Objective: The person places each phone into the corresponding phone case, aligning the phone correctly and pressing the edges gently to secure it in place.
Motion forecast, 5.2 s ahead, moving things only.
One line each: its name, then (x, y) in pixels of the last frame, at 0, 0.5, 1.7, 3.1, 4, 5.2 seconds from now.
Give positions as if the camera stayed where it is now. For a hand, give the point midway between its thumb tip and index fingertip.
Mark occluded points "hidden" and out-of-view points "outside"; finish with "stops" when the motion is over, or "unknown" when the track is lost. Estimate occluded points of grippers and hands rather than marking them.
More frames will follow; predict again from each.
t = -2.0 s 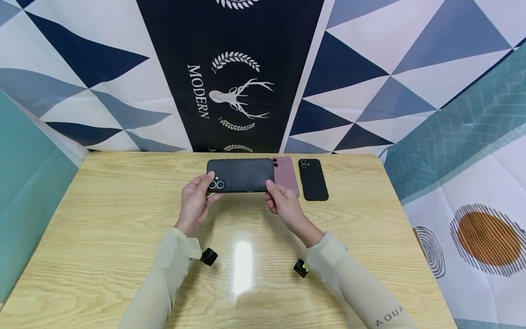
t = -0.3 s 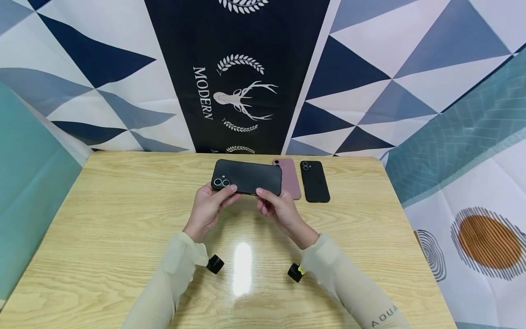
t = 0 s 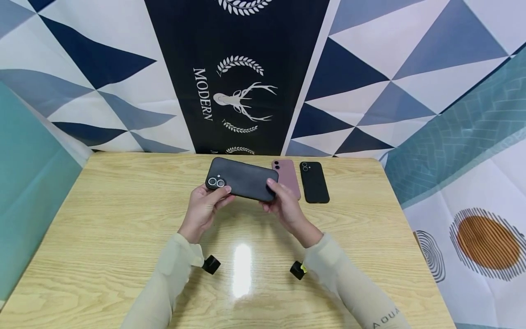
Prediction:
phone in black case: (242, 180) (245, 182) (239, 185) (248, 194) (246, 181) (253, 180)
right hand: (273, 185) (278, 186) (268, 194) (283, 181) (288, 186) (260, 199)

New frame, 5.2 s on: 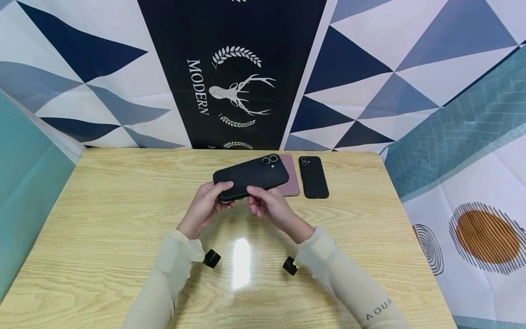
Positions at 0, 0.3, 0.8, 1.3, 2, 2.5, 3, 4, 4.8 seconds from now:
phone in black case: (251, 177) (252, 177) (253, 176) (249, 180) (238, 168) (236, 166) (238, 167) (237, 174) (240, 174)
left hand: (242, 185) (242, 182) (242, 186) (242, 188) (235, 181) (233, 179) (236, 180) (237, 186) (210, 189)
right hand: (259, 196) (261, 197) (254, 201) (268, 204) (256, 196) (255, 190) (265, 163) (259, 170) (260, 170)

